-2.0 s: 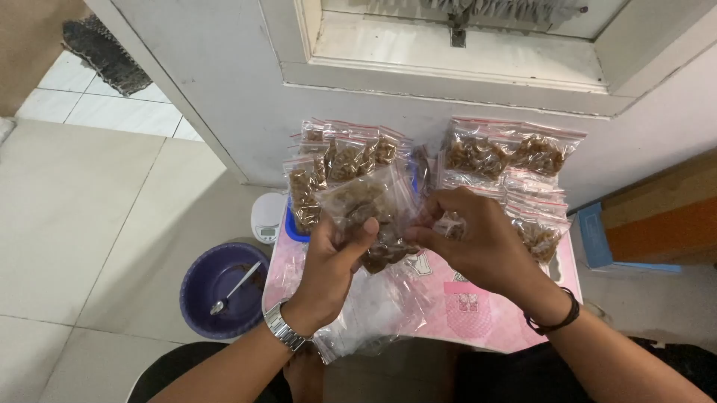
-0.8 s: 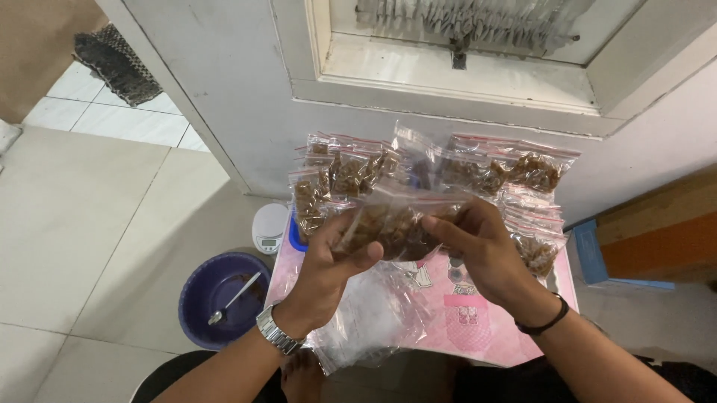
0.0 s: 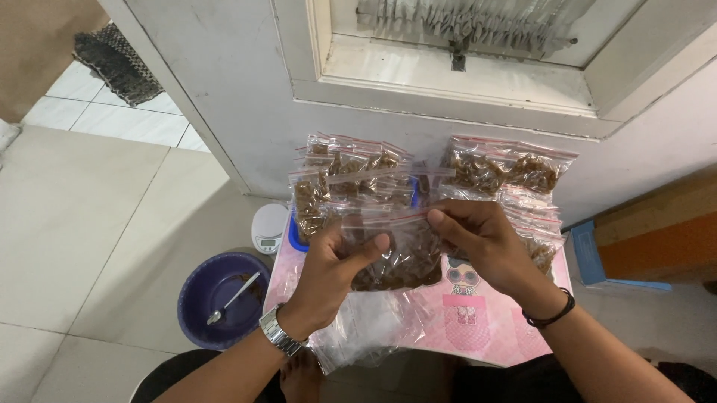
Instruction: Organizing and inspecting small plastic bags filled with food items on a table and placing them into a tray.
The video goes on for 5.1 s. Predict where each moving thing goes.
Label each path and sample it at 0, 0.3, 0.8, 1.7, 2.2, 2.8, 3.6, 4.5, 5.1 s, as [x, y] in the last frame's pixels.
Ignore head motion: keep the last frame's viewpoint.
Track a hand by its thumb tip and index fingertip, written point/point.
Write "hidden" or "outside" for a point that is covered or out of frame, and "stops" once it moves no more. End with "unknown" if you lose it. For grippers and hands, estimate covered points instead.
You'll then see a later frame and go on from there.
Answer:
filled zip bag of brown food packets: [394, 249] [394, 253] [397, 261] [398, 256] [413, 252] [416, 251] [417, 247] [435, 216] [411, 235]
left hand: [391, 234]/[389, 222] [373, 224]/[380, 221] [373, 230]/[387, 246] [354, 223]/[379, 231] [362, 220]/[385, 204] [351, 221]/[367, 208] [346, 215]/[374, 221] [373, 230]/[353, 187] [432, 284]/[410, 225]
right hand: [434, 217]/[418, 223] [435, 221]/[419, 216] [411, 242]/[414, 237] [438, 217]/[426, 220] [456, 215]/[438, 207] [466, 205]/[448, 196] [476, 211]/[452, 209] [467, 213]/[463, 191] [415, 250]/[416, 233]

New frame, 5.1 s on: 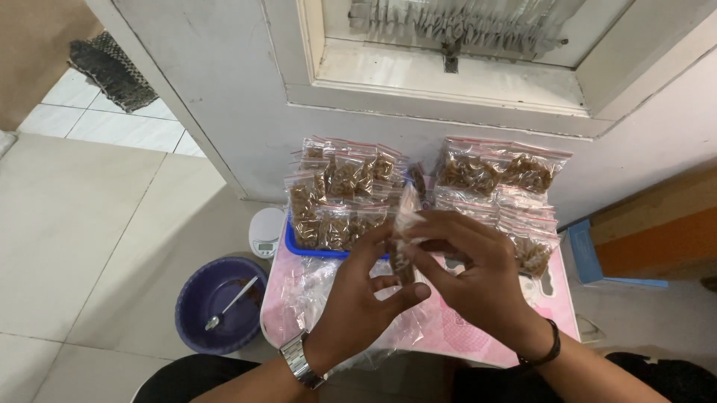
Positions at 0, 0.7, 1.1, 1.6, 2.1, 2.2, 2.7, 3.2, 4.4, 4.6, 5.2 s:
filled zip bag of brown food packets: [404, 237] [396, 237] [386, 227] [429, 203] [537, 180] [533, 181] [529, 184] [530, 178] stops
left hand: [427, 286]/[404, 227] [394, 258]/[387, 224] [366, 234]/[373, 228] [380, 233]/[381, 213] [393, 225]/[396, 206] [401, 221]/[404, 201] [446, 211]/[447, 188] [442, 212]/[446, 190] [396, 229]/[398, 208] [380, 254]/[382, 238] [371, 286]/[369, 286]
right hand: [409, 252]/[410, 235] [419, 241]/[442, 248] [412, 231]/[408, 227] [454, 209]/[452, 203] [552, 184]/[562, 189] [548, 185]/[553, 189] [544, 186]/[557, 187] [505, 200]/[497, 184] [439, 225]/[431, 208] [411, 232]/[403, 214] [399, 235]/[403, 225]

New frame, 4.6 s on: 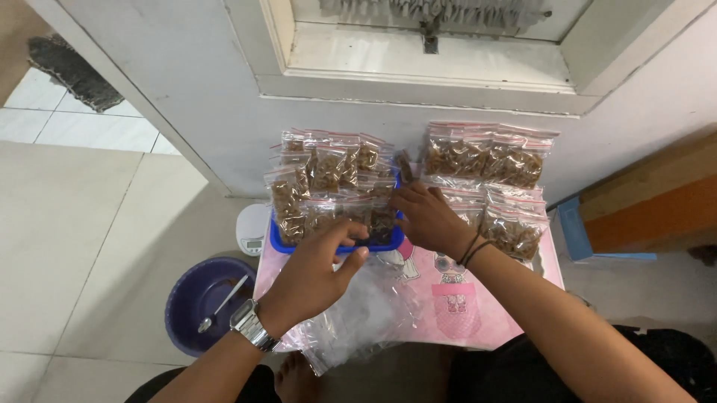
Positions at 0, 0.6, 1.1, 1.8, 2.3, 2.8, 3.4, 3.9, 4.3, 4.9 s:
clear zip bag: hidden hidden [363, 292] [390, 261] [429, 219] [432, 212] [394, 204] [422, 233] [428, 246] [439, 237]
small packet of brown food: hidden [381, 209] [399, 215] [440, 197] [512, 222] [509, 215] [520, 233] [483, 271] [474, 257] [516, 237]
left hand: [365, 251]/[366, 234] [358, 283]/[357, 282] [358, 322]/[363, 309] [393, 271]/[394, 260] [424, 217]/[430, 207] [429, 259]/[417, 207] [407, 212]/[387, 203] [415, 222]/[389, 231] [419, 225]/[407, 257] [403, 230]/[395, 197]
right hand: [399, 223]/[390, 204] [387, 225]/[391, 215] [403, 221]/[402, 200] [424, 216]/[430, 215] [502, 214]/[489, 221] [509, 207]/[504, 209] [521, 225]/[499, 213] [467, 269]/[481, 287] [462, 263]/[460, 255] [509, 235]/[504, 235]

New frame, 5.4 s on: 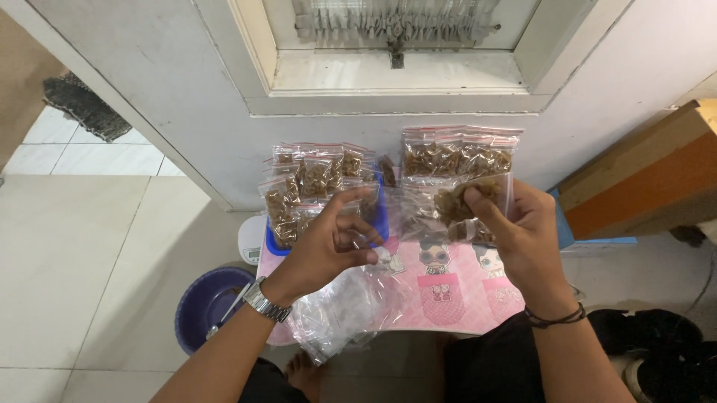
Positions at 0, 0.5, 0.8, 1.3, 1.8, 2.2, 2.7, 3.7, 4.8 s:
clear zip bag: [420, 210] [429, 215] [408, 242] [397, 237] [395, 244] stops
small packet of brown food: [473, 201] [457, 213] [430, 234] [408, 230] [403, 239] [394, 248] [387, 253] stops
left hand: [380, 260]/[368, 191] [382, 238]/[370, 194] [404, 267]/[404, 238] [407, 257]/[403, 249] [398, 258]/[393, 253] [407, 269]/[396, 252] [406, 272]/[397, 250] [401, 269]/[404, 260] [393, 266]/[394, 246]
right hand: [463, 192]/[458, 203] [436, 219]/[435, 217] [417, 248]/[421, 243] [417, 237]/[423, 221] [425, 243]/[428, 240] [419, 246]/[412, 231] [404, 262]/[400, 245] [405, 250]/[393, 243] [417, 245]/[403, 236]

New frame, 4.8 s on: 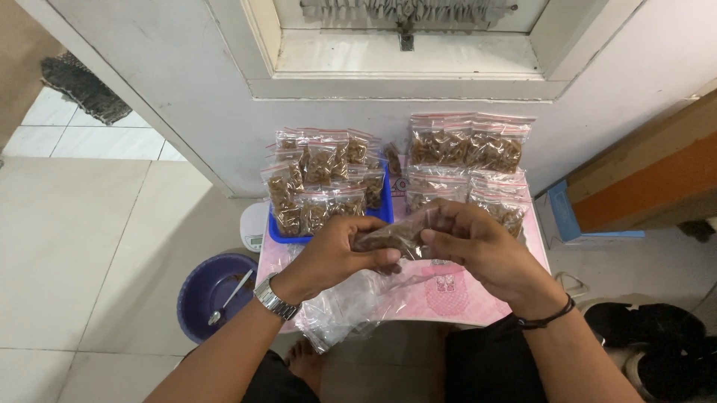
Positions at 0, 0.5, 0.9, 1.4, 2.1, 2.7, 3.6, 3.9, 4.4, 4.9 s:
clear zip bag: [401, 235] [398, 240] [397, 240] [397, 241] [396, 238] [376, 202] [265, 204] [270, 206] [290, 207] [331, 205]
small packet of brown food: [390, 240] [386, 243] [386, 243] [388, 244] [389, 242] [361, 219] [248, 205] [256, 206] [277, 208] [318, 217]
small packet of brown food: hidden hidden hidden hidden hidden hidden hidden [361, 199] [360, 189] [437, 151]
left hand: [401, 256]/[401, 236] [393, 256]/[396, 244] [398, 262]/[399, 247] [395, 259]/[396, 253] [403, 259]/[406, 251] [384, 241]/[380, 229] [275, 216]/[275, 218] [277, 220]/[276, 223] [294, 223]/[296, 220] [336, 243]/[337, 222]
right hand: [425, 235]/[411, 225] [408, 237]/[384, 227] [419, 238]/[409, 223] [411, 234]/[390, 224] [420, 237]/[416, 215] [442, 207]/[437, 187] [363, 216]/[367, 204] [352, 214]/[356, 204] [370, 197]/[367, 188] [449, 148]/[447, 141]

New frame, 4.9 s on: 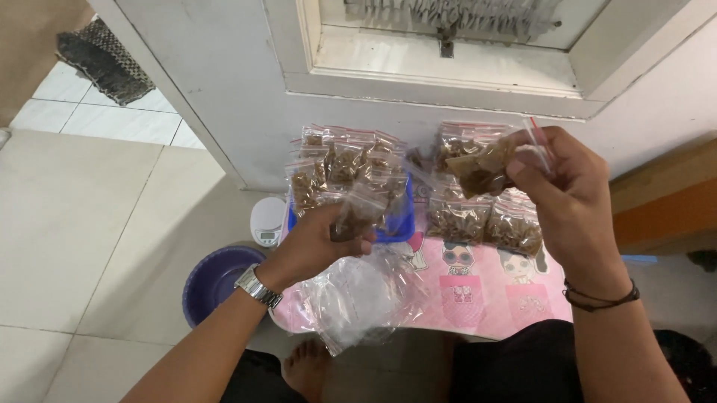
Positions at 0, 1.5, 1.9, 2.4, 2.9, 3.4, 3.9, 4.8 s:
clear zip bag: [370, 207] [416, 243] [414, 238] [412, 234] [412, 246] [414, 245] [402, 206] [395, 196]
small packet of brown food: [355, 218] [395, 241] [396, 246] [394, 239] [396, 251] [395, 250] [382, 216] [380, 213]
small packet of brown food: [495, 162] [429, 251] [422, 244] [417, 239] [414, 248] [411, 247] [398, 222] [403, 217]
left hand: [373, 247]/[373, 225] [418, 250]/[404, 257] [426, 275]/[420, 257] [421, 269]/[415, 253] [416, 282]/[412, 228] [419, 283]/[417, 237] [404, 230]/[401, 212] [387, 230]/[383, 206]
right hand: [510, 160]/[506, 153] [437, 240]/[431, 242] [432, 241]/[439, 251] [432, 248]/[451, 254] [428, 268]/[439, 262] [413, 270]/[416, 263] [477, 171]/[473, 163] [440, 239]/[443, 218]

